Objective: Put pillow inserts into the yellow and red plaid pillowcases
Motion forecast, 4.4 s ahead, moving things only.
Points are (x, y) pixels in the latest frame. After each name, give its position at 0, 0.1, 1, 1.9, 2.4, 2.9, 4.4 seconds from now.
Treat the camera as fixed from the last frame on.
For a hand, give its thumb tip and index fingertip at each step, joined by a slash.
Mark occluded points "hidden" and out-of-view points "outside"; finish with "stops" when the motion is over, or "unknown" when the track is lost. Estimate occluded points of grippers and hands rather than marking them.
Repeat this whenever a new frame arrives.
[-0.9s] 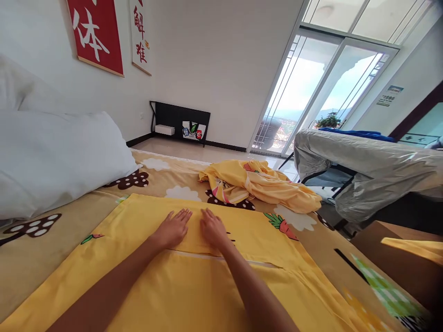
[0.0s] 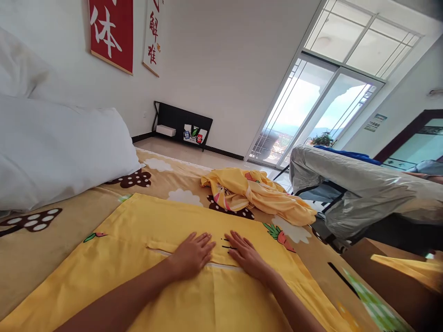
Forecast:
yellow pillowcase with carrot print: (201, 279) (201, 279) (207, 285) (242, 292) outside stops
white pillow insert with navy band: (62, 157) (62, 157) (62, 157) (62, 157) (62, 157) (32, 94) (325, 188)
left hand: (211, 253)/(216, 240) (208, 254)/(212, 240) (212, 260)/(214, 240) (186, 229)/(186, 215) outside (7, 80)/outside unknown
right hand: (231, 245)/(228, 230) (230, 248)/(226, 232) (221, 287)/(210, 273) (230, 270)/(226, 259) unknown

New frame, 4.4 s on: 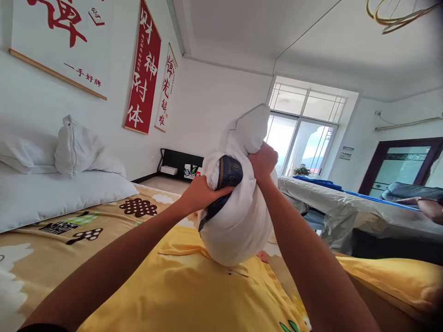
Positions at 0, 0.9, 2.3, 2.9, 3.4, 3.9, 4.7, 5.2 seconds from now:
yellow pillowcase with carrot print: (194, 290) (194, 290) (178, 270) (158, 283) (162, 271) (153, 270) (155, 274) (146, 280)
white pillow insert with navy band: (237, 198) (275, 256) (258, 244) (258, 267) (258, 263) (253, 265) (253, 265) (240, 264)
left hand: (234, 187)/(224, 180) (206, 227)/(206, 226) (186, 281)/(189, 283) (166, 261)/(168, 263) (176, 258)/(178, 257) (179, 242)/(177, 247) (180, 239)/(178, 243) (178, 234)/(178, 241)
right hand: (250, 155)/(250, 153) (203, 246)/(209, 229) (226, 211)/(225, 216) (195, 244)/(193, 243) (201, 233)/(195, 224) (192, 246)/(192, 251) (185, 239)/(186, 239) (201, 302)/(189, 284)

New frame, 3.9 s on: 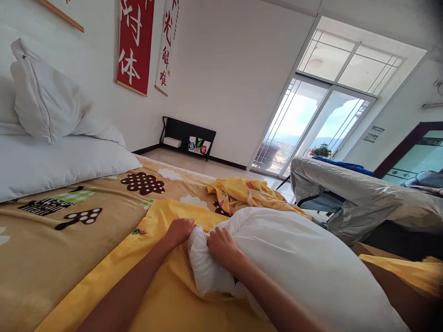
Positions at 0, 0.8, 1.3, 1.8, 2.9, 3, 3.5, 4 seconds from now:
yellow pillowcase with carrot print: (170, 290) (175, 305) (161, 313) outside outside outside outside outside
white pillow insert with navy band: (291, 267) (289, 266) (288, 278) (297, 249) (311, 263) (317, 270) (323, 274) (327, 278)
left hand: (194, 230)/(191, 234) (195, 228)/(193, 232) (192, 221)/(191, 228) (194, 258)/(199, 252) (218, 242)/(211, 257) (217, 250)/(207, 265) (220, 282)/(206, 294) (235, 246)/(227, 256)
right hand: (214, 241)/(211, 244) (203, 229)/(203, 228) (240, 331)/(222, 306) (220, 222)/(215, 216) (210, 262)/(200, 250) (222, 266)/(206, 247) (261, 283)/(237, 275) (216, 282)/(212, 273)

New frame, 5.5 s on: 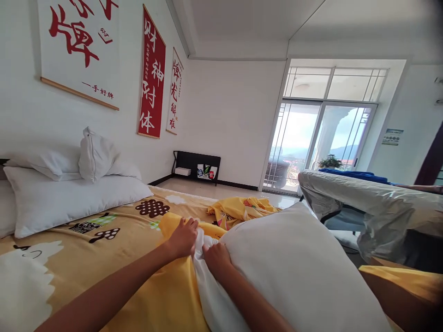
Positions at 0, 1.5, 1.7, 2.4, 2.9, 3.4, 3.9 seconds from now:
yellow pillowcase with carrot print: (170, 290) hidden (168, 298) (146, 266) stops
white pillow insert with navy band: (287, 277) (274, 264) (247, 273) (254, 267) (243, 254) (233, 258) hidden
right hand: (208, 254)/(205, 252) (305, 225)/(309, 216) (287, 257)/(285, 247) (231, 291)/(213, 275) (201, 253)/(201, 256) (195, 268)/(185, 276) unknown

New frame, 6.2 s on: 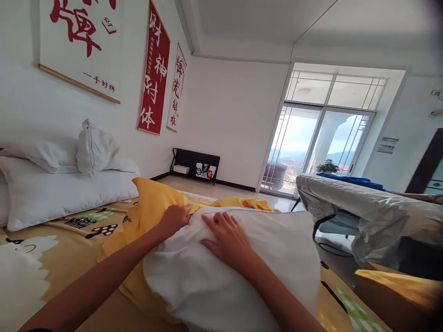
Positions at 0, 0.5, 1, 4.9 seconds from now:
yellow pillowcase with carrot print: (145, 221) (153, 210) (156, 217) (185, 233)
white pillow insert with navy band: (232, 267) (238, 277) (239, 275) (245, 242)
left hand: (192, 211)/(191, 212) (215, 206)/(216, 207) (207, 213)/(210, 212) (189, 253)/(188, 257)
right hand: (202, 240)/(202, 217) (181, 260)/(184, 244) (205, 225)/(204, 225) (241, 270)/(233, 247)

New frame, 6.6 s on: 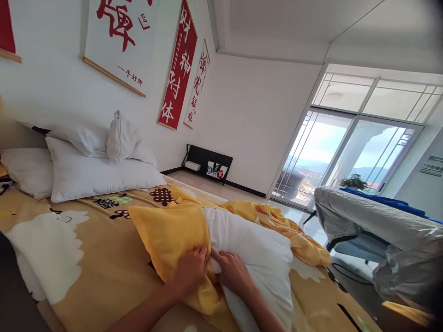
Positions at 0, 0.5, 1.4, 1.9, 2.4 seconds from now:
yellow pillowcase with carrot print: (176, 238) (192, 241) (191, 239) (193, 248) (194, 250)
white pillow insert with navy band: (251, 258) (251, 256) (252, 251) (249, 244) (254, 257)
left hand: (207, 255)/(206, 258) (244, 270)/(242, 284) (213, 279)/(217, 283) outside (166, 237)/(164, 242)

